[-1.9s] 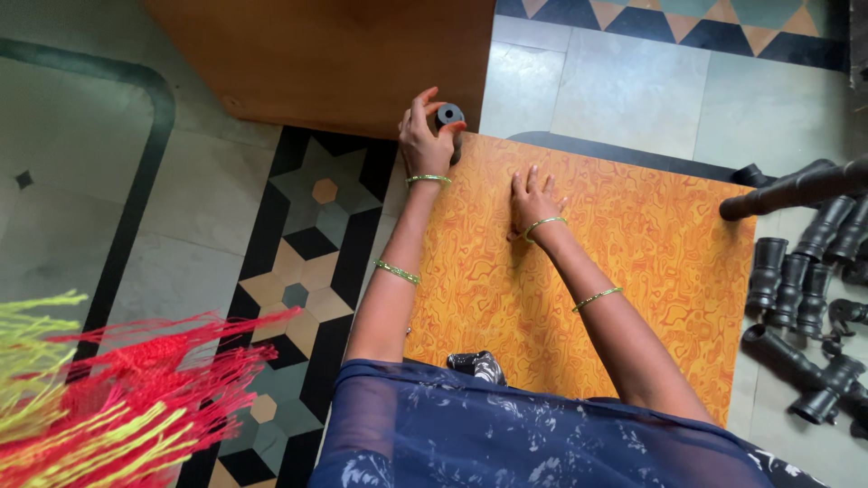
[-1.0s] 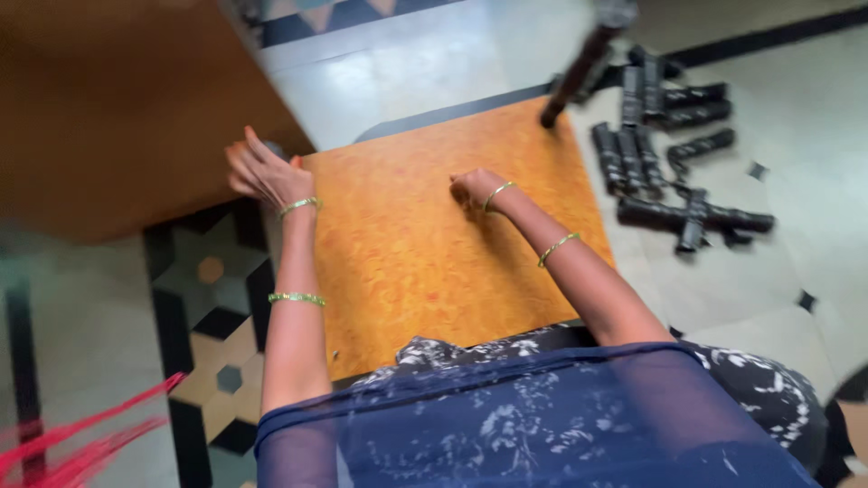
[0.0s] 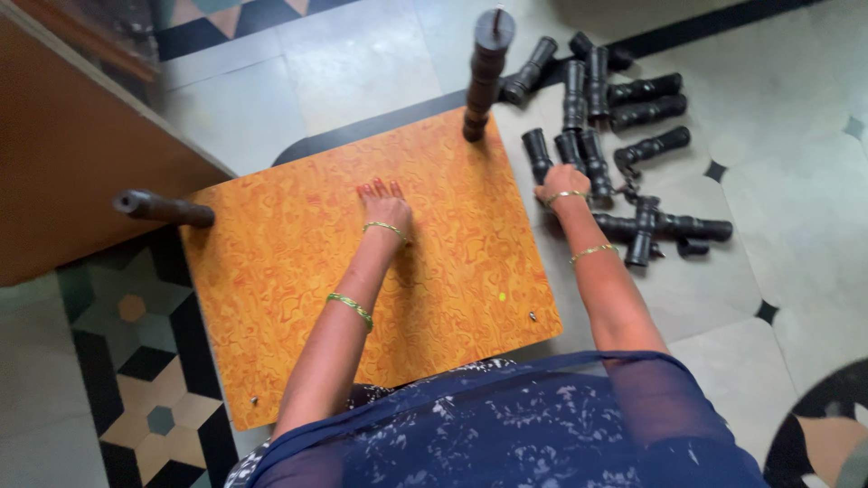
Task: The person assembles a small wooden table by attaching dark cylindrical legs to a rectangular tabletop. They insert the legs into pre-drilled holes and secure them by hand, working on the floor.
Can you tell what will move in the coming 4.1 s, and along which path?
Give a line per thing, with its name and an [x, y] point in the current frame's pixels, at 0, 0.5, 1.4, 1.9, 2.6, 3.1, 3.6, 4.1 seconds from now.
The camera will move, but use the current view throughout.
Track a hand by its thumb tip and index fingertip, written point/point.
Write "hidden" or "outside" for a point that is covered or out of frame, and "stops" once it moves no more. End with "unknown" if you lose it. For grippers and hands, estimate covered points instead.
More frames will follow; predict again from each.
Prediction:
dark leg segment with bolt: [540, 157] [523, 156] [95, 173] [114, 177] [111, 169] [119, 175] [108, 177] [111, 178]
left hand: [397, 213]/[390, 179] [392, 232]/[383, 192] [175, 180]/[132, 164] [194, 180]/[152, 169] [193, 172]/[139, 167] [189, 179]/[137, 148] [198, 192]/[116, 163] [195, 178]/[130, 170]
right hand: [533, 192]/[557, 179] [542, 155]/[562, 128] [337, 248]/[323, 202] [331, 250]/[315, 208] stops

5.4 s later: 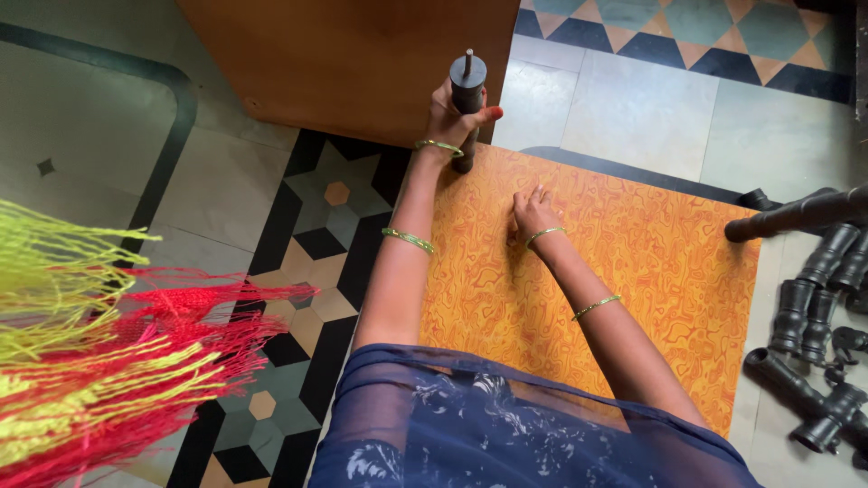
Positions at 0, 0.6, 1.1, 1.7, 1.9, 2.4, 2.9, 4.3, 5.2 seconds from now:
orange wooden tabletop: [580, 285] [580, 285] [551, 260] [567, 268] [573, 275] [567, 247] stops
dark hollow leg segment: [781, 378] [781, 378] [781, 378] [781, 378] [781, 378] [781, 378] [761, 344] [509, 249] [435, 249]
left hand: [503, 112]/[479, 96] [491, 116]/[482, 97] [434, 201]/[400, 186] [434, 226]/[413, 194] [441, 228]/[420, 196] [549, 264]/[533, 211] [574, 298]/[591, 233] [434, 270]/[434, 252] [440, 292]/[432, 252]
right hand: [512, 243]/[521, 198] [514, 245]/[522, 203] [652, 262]/[690, 255] [713, 313]/[745, 306] [721, 314]/[753, 307] [756, 333]/[759, 332] [717, 348]/[760, 326] [514, 247]/[521, 218] [435, 263]/[444, 238]

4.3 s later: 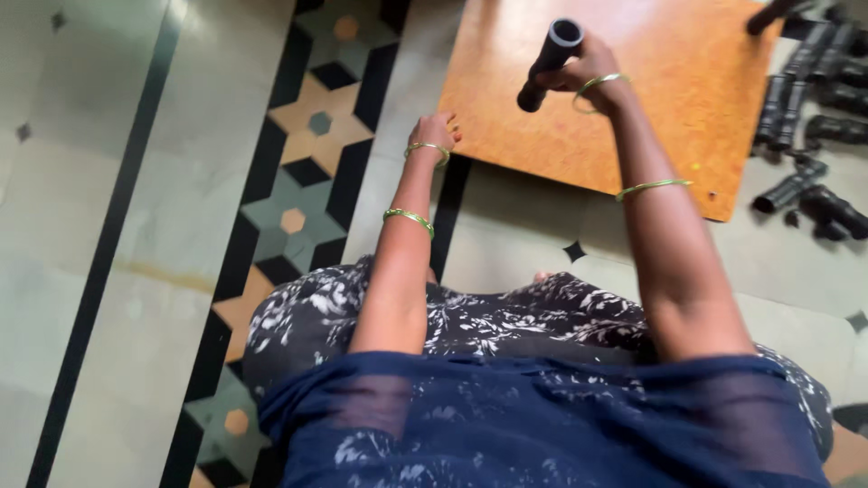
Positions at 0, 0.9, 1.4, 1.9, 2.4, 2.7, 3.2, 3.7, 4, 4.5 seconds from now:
dark hollow leg segment: [549, 62] [462, 80] [445, 88] [455, 95] [451, 97] [450, 95] [451, 95] [450, 98] [446, 98] [446, 91]
left hand: [457, 132]/[455, 112] [463, 158]/[452, 116] [471, 147]/[454, 123] [467, 148]/[447, 118] [464, 156]/[447, 128] stops
right hand: [546, 82]/[554, 48] [459, 118]/[467, 88] [454, 116]/[439, 96] [473, 106]/[468, 85] [464, 109]/[455, 91] [466, 114]/[465, 91] [464, 112]/[462, 86] [463, 108]/[456, 84] [465, 115]/[447, 84] [452, 115]/[461, 85]

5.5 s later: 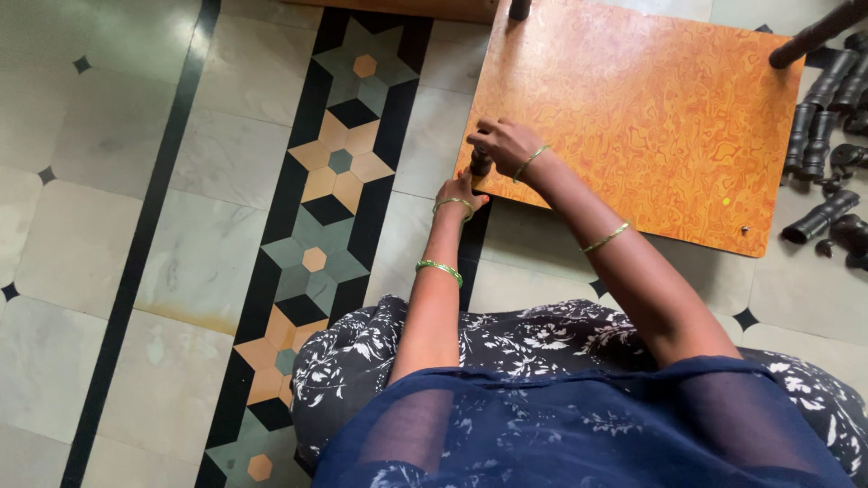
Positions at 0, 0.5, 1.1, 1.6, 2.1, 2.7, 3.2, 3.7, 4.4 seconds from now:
dark hollow leg segment: [481, 157] [477, 158] [478, 148] [478, 146] [476, 140] [481, 144] [470, 154] stops
left hand: [487, 201]/[469, 167] [488, 200]/[469, 166] [505, 153]/[472, 127] [507, 150]/[488, 145] [509, 129]/[482, 134] [512, 147]/[491, 139] [553, 146]/[516, 139] [648, 215]/[653, 148] [651, 219]/[659, 143]
right hand: [490, 154]/[473, 138] [487, 145]/[483, 137] [534, 138]/[556, 106] [547, 179]/[570, 166] [547, 182]/[572, 160] [549, 186]/[574, 164] [644, 198]/[656, 193] [811, 235]/[849, 231] [847, 266]/outside

